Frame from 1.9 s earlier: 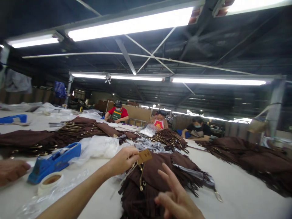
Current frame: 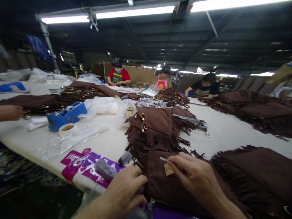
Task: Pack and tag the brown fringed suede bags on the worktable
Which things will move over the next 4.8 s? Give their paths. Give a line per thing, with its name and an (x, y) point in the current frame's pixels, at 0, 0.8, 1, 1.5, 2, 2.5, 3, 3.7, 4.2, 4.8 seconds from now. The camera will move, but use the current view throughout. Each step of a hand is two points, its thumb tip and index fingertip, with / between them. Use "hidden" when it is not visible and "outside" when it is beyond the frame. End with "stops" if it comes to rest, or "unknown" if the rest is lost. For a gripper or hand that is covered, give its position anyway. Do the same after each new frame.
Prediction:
tan hang tag with string: (169, 169) (168, 164) (168, 163) (167, 161) (167, 163) hidden hidden hidden hidden hidden
left hand: (143, 191)/(144, 190) (135, 182)/(138, 187) (135, 180)/(139, 184) (136, 176)/(142, 176) (141, 180)/(141, 186) (137, 164)/(135, 173) (144, 168)/(144, 172) (145, 168)/(143, 176) (141, 165)/(138, 168) (140, 165)/(140, 169)
right hand: (166, 165)/(165, 171) (153, 179)/(157, 185) (153, 180)/(157, 185) (145, 181)/(151, 185) (145, 173)/(151, 183) (149, 171)/(146, 173) (145, 160)/(148, 167) (144, 164)/(147, 167) (151, 179)/(141, 170) (157, 171)/(157, 170)

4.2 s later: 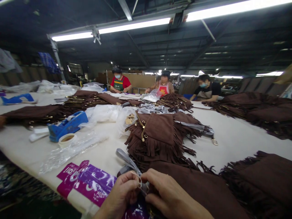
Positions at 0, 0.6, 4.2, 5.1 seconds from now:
brown fringed suede bag: (158, 131) (158, 131) (164, 140) (155, 165)
left hand: (140, 182)/(136, 185) (138, 182)/(138, 186) (153, 127)/(157, 131) (161, 194)/(162, 191)
right hand: (151, 199)/(140, 188) (158, 189)/(158, 188) (219, 186)/(219, 156) (199, 202)/(196, 205)

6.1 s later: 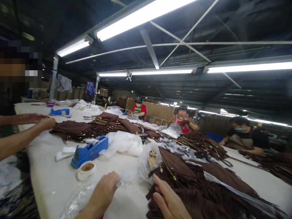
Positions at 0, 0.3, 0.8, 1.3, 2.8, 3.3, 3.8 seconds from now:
clear plastic bag: (89, 195) (100, 199) (108, 207) (114, 211) hidden hidden hidden
coiled plastic-wrapped strap with gold clasp: (283, 218) (283, 218) (283, 218) (283, 218) (283, 218) (284, 213) outside
left hand: (116, 181)/(119, 186) (129, 191)/(131, 189) (129, 195)/(133, 198) (126, 198)/(134, 198) unknown

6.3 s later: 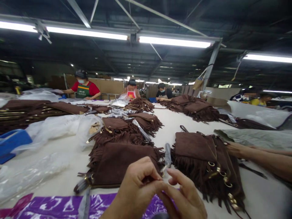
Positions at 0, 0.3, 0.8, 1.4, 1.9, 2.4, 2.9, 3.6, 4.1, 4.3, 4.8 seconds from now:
brown fringed suede bag: (123, 164) (124, 162) (126, 160) (124, 159) (125, 155) (123, 156) (124, 158) (125, 157) (123, 155) (121, 156) (125, 150)
coiled plastic-wrapped strap with gold clasp: (161, 216) (164, 202) (155, 190) (151, 189) (155, 197) (152, 187) (158, 184) (154, 184) (152, 176) (147, 172) (151, 161)
left hand: (165, 181)/(157, 191) (147, 181)/(145, 170) (127, 153)/(124, 160) (120, 171)/(126, 171) (106, 159)/(113, 161) (145, 165)/(151, 163) (144, 160)/(150, 153) (142, 157)/(148, 153) (138, 156)/(144, 155) (138, 157)/(144, 158) (149, 158)/(150, 159)
right hand: (166, 190)/(162, 180) (162, 164)/(158, 166) (145, 179)/(144, 185) (138, 173)/(140, 179) (137, 167)/(139, 172) (147, 155)/(150, 163) (153, 160)/(152, 166) (151, 158)/(149, 162) (150, 155)/(146, 156) (146, 158)/(143, 161) (155, 141)/(152, 141)

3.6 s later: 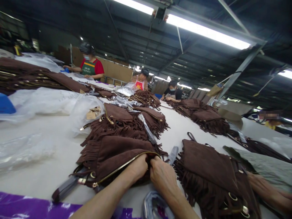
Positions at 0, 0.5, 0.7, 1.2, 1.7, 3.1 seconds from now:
brown fringed suede bag: (123, 157) (123, 157) (121, 158) (128, 154) (132, 150) (127, 152)
coiled plastic-wrapped strap with gold clasp: (157, 207) (158, 198) (153, 194) (157, 181) (164, 167) (159, 172)
left hand: (143, 161)/(150, 157) (142, 162)/(147, 161) (143, 165)/(148, 167) (157, 169)/(157, 170) (160, 172)/(159, 172) (159, 161)/(158, 167)
right hand: (155, 165)/(151, 168) (156, 163)/(151, 163) (151, 166)/(146, 170) (171, 152)/(163, 148) (181, 150)/(168, 147) (170, 153)/(165, 157)

